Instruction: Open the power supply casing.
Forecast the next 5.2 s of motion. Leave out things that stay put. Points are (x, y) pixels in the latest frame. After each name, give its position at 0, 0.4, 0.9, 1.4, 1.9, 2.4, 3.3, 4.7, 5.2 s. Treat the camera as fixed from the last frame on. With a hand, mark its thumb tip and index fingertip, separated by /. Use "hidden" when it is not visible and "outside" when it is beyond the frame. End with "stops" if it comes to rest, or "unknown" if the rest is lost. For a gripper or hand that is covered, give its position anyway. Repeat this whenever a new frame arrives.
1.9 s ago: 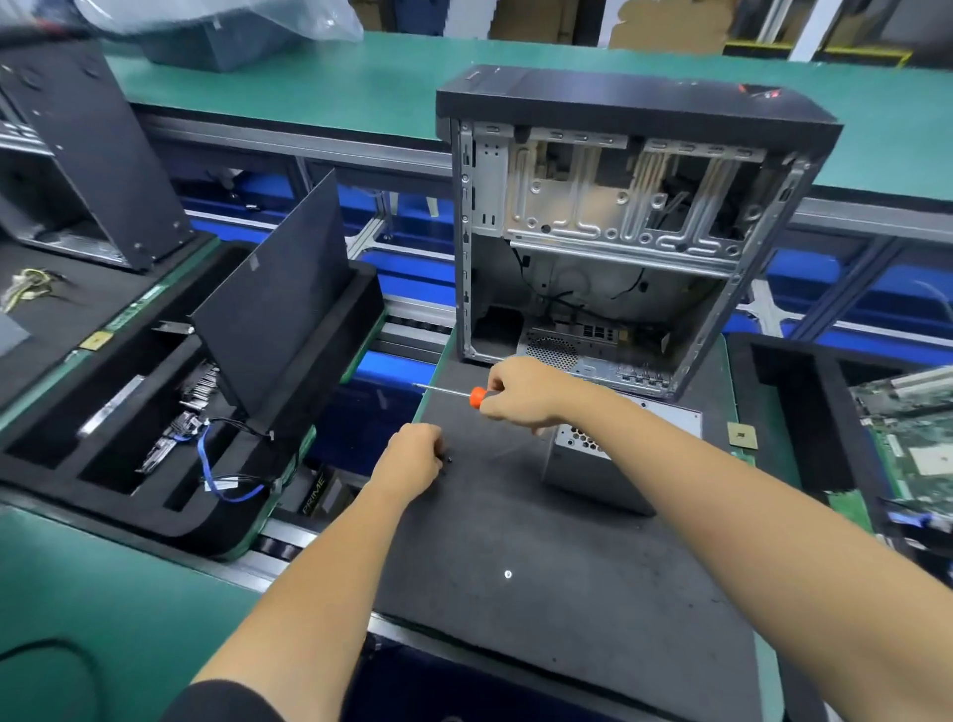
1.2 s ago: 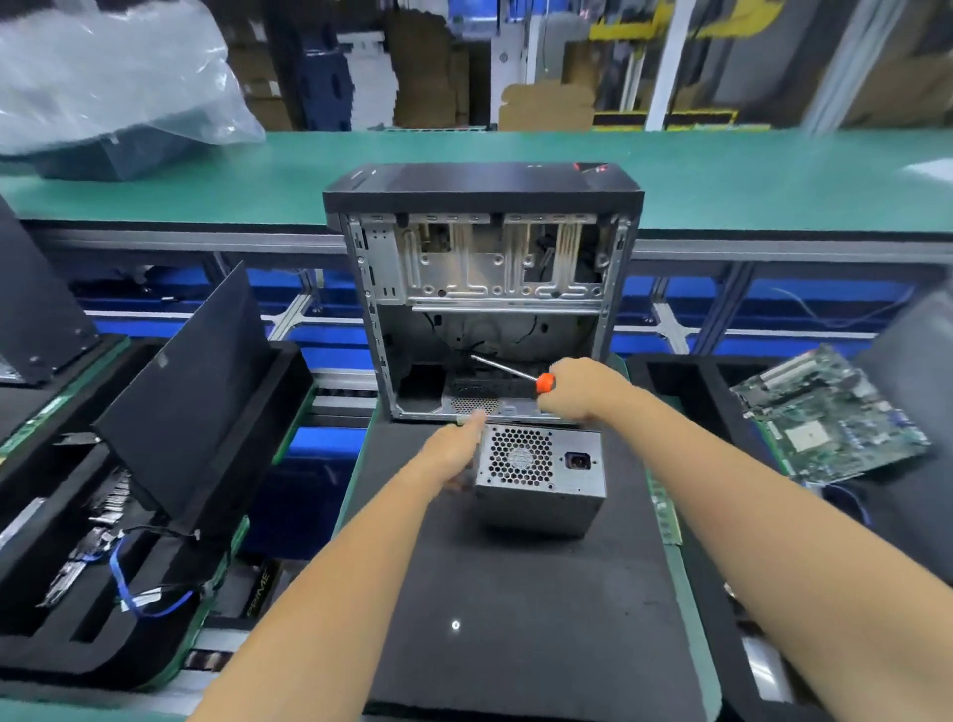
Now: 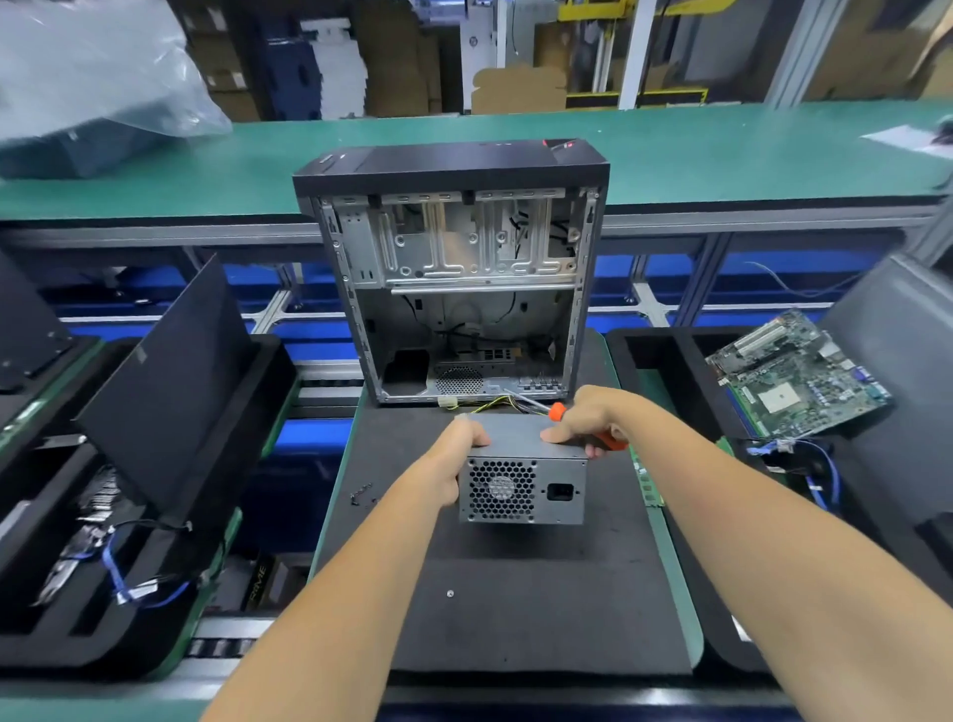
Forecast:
orange-handled screwdriver: (558, 412) (566, 429) (589, 433) (598, 512) stops
power supply unit: (523, 472) (528, 484) (529, 490) (529, 489) (529, 488) (513, 490) stops
grey metal power supply cover: (521, 436) (527, 457) (528, 471) (529, 471) (527, 469) (513, 472) stops
left hand: (489, 446)/(490, 443) (495, 458)/(482, 445) (490, 448)/(473, 454) (489, 448)/(467, 455) (492, 448)/(477, 467) (473, 451)/(459, 464) (476, 442)/(472, 468) (483, 421)/(459, 458) (475, 431)/(449, 450)
right hand: (543, 437)/(573, 434) (551, 458)/(586, 453) (574, 444)/(593, 461) (584, 467)/(597, 479) (592, 461)/(590, 462) (569, 464)/(561, 467) (516, 438)/(543, 458) (526, 415)/(543, 435) (524, 429)/(531, 458)

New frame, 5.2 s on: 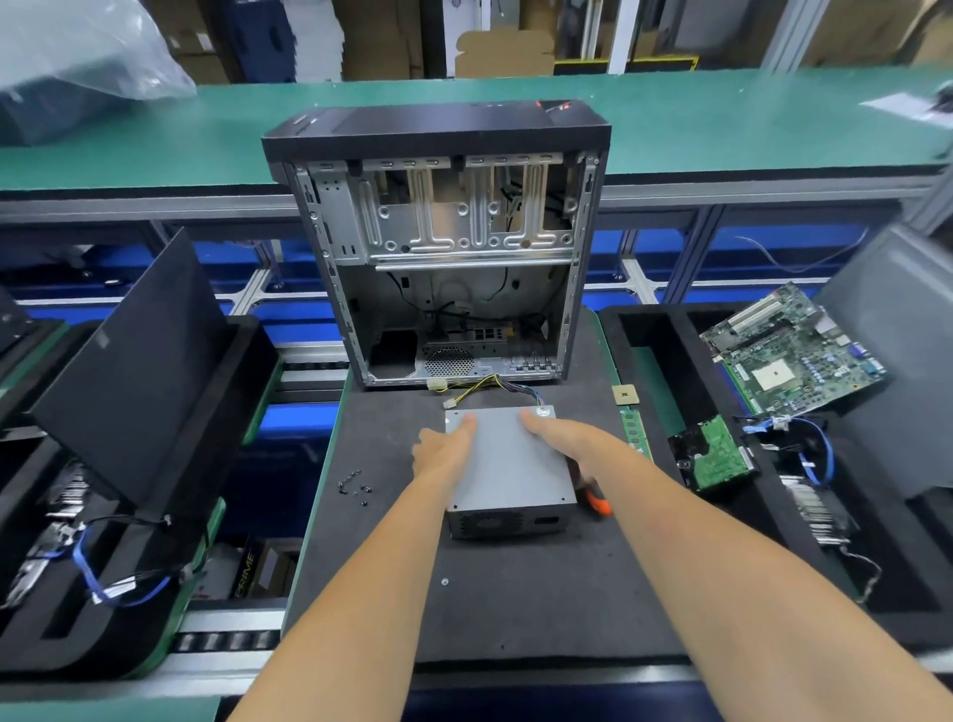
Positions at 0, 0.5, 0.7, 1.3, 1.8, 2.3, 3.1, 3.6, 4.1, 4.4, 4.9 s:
left hand: (468, 414)/(441, 434) (505, 401)/(493, 411) (507, 394)/(495, 412) (492, 398)/(497, 414) (491, 398)/(493, 413) (492, 398)/(495, 413) (433, 416)/(438, 442) (453, 403)/(456, 442) (480, 396)/(465, 431) (477, 392)/(463, 428) (472, 394)/(472, 430)
right hand: (519, 412)/(526, 441) (529, 409)/(531, 444) (526, 409)/(529, 442) (570, 460)/(564, 457) (571, 450)/(575, 453) (579, 446)/(581, 449) (557, 429)/(544, 446) (519, 401)/(533, 419) (522, 392)/(533, 418) (521, 387)/(527, 427) (513, 383)/(527, 431)

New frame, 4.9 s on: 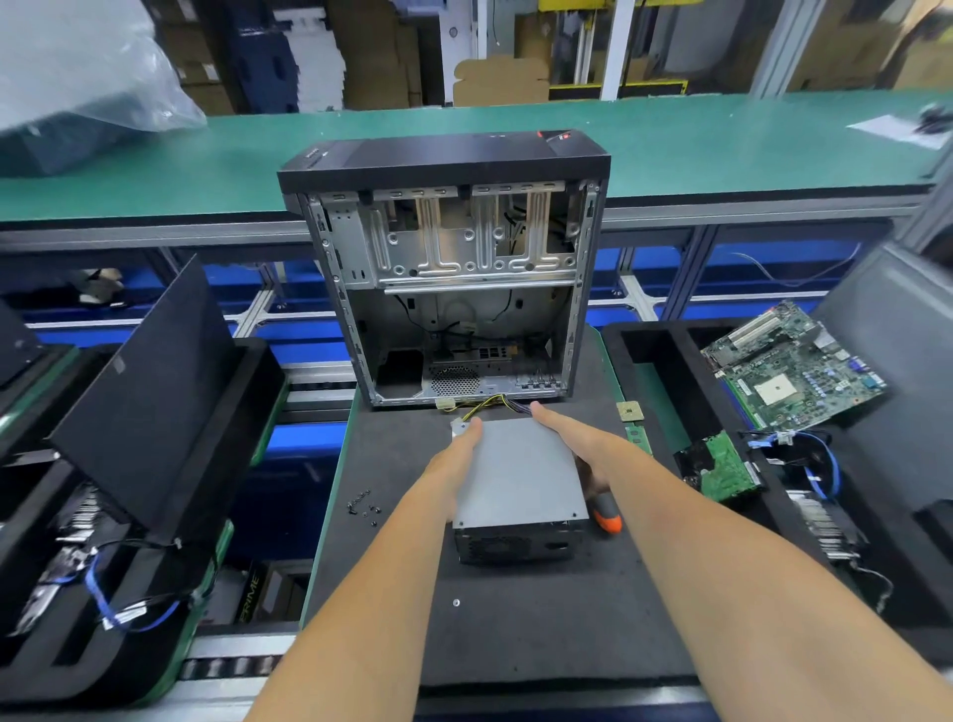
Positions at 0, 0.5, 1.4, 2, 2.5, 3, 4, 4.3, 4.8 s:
grey metal power supply cover: (517, 472) (518, 472) (503, 450) (377, 429) (371, 447) (372, 432) (375, 454) (377, 464) (384, 470)
left hand: (480, 414)/(480, 449) (483, 417)/(485, 451) (449, 384)/(485, 418) (290, 368)/(352, 376) (321, 406)/(310, 408) (314, 445)/(324, 452) (318, 467)/(324, 475) (318, 472)/(327, 484) (329, 468)/(332, 479)
right hand: (520, 402)/(534, 449) (520, 400)/(545, 440) (507, 361)/(524, 424) (388, 376)/(444, 363) (414, 427)/(419, 415) (409, 428)/(421, 432) (422, 459)/(419, 454) (421, 468)/(419, 465) (429, 467)/(427, 467)

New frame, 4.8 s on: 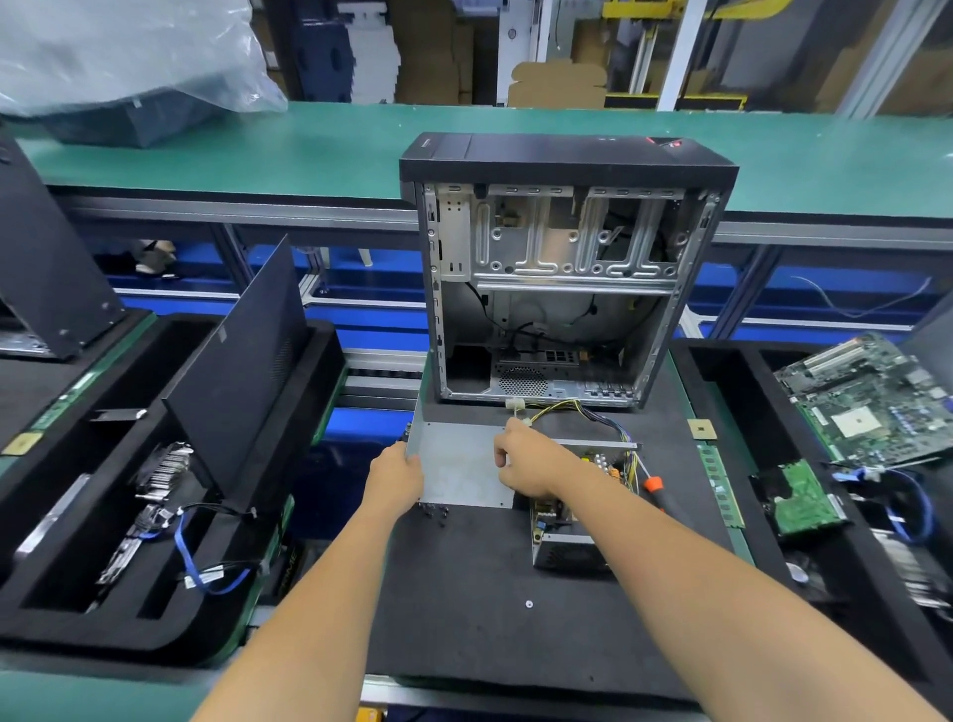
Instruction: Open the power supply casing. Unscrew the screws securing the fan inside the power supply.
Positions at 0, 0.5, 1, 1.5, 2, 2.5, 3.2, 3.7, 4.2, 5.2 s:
orange-handled screwdriver: (652, 484) (652, 484) (652, 484) (658, 475) (658, 395) (589, 418) (578, 442) (579, 444) (580, 449) (582, 453)
power supply unit: (581, 515) (581, 515) (581, 515) (587, 509) (623, 519) (623, 519) (623, 518) (624, 520) (632, 523) (633, 522)
left hand: (407, 455)/(411, 467) (416, 426)/(410, 435) (567, 434)/(569, 420) (549, 441)/(559, 450) (585, 426)/(580, 433) (541, 455)/(557, 463) (550, 480)/(554, 480) (546, 490)/(560, 501) (560, 496)/(565, 488) (559, 493)/(565, 487)
right hand: (508, 465)/(504, 465) (533, 418)/(526, 420) (660, 483)/(672, 488) (677, 495)/(690, 497) (673, 397)/(692, 408) (609, 404)/(614, 404) (585, 429)/(602, 418) (587, 432)/(599, 426) (589, 437)/(597, 428) (594, 450)/(602, 436)

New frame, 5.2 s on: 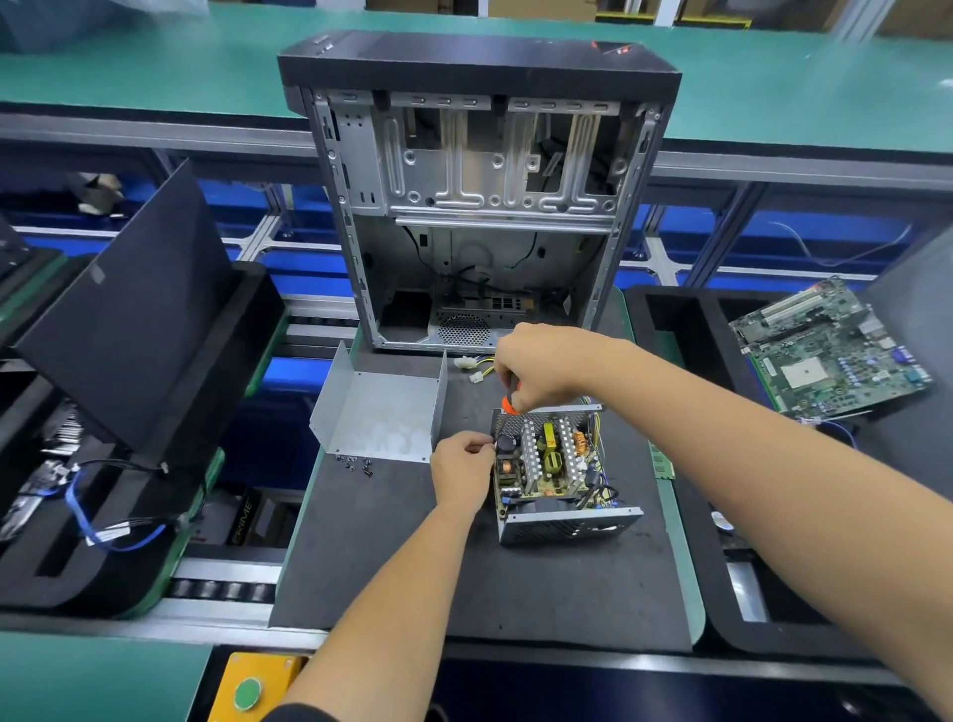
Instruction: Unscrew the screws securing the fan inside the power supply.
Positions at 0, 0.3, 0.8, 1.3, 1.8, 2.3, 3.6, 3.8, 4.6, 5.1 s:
right hand: (511, 403)/(523, 388) (509, 401)/(523, 387) (503, 402)/(515, 386) (503, 402)/(518, 381) (502, 385)/(531, 387) (510, 393)/(519, 387) (500, 365)/(527, 373) (493, 378)/(500, 371) (467, 368)/(502, 363) (504, 368)/(496, 369)

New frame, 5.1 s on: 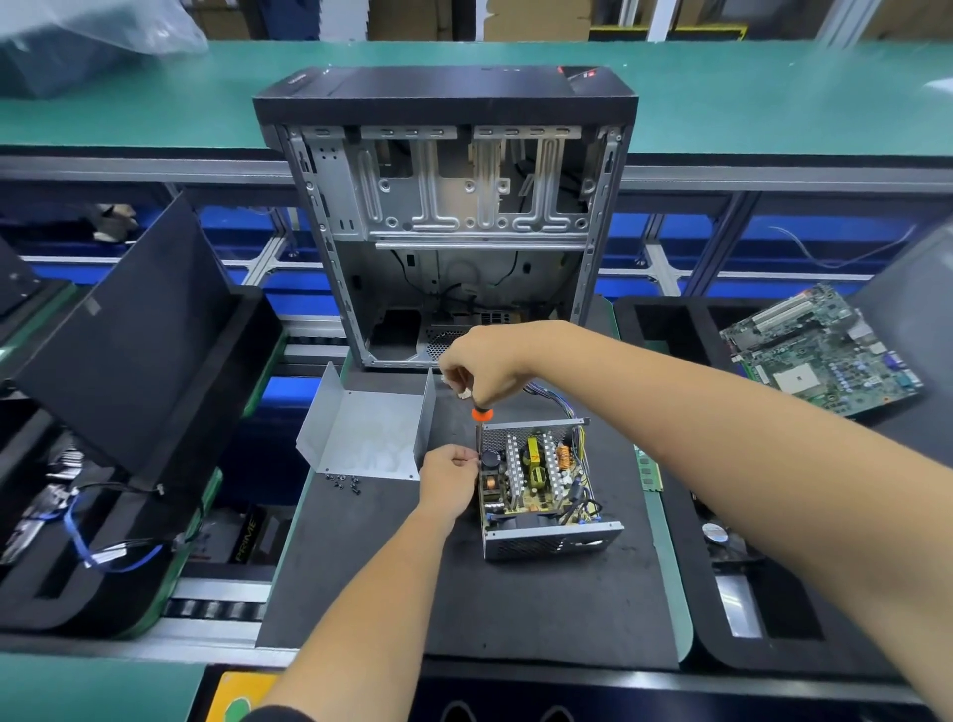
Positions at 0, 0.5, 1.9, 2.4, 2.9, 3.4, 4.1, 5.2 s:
right hand: (479, 387)/(472, 387) (465, 400)/(467, 389) (478, 391)/(466, 390) (473, 393)/(455, 384) (476, 391)/(455, 386) (472, 390)/(472, 383) (474, 393)/(469, 384) (460, 384)/(481, 382)

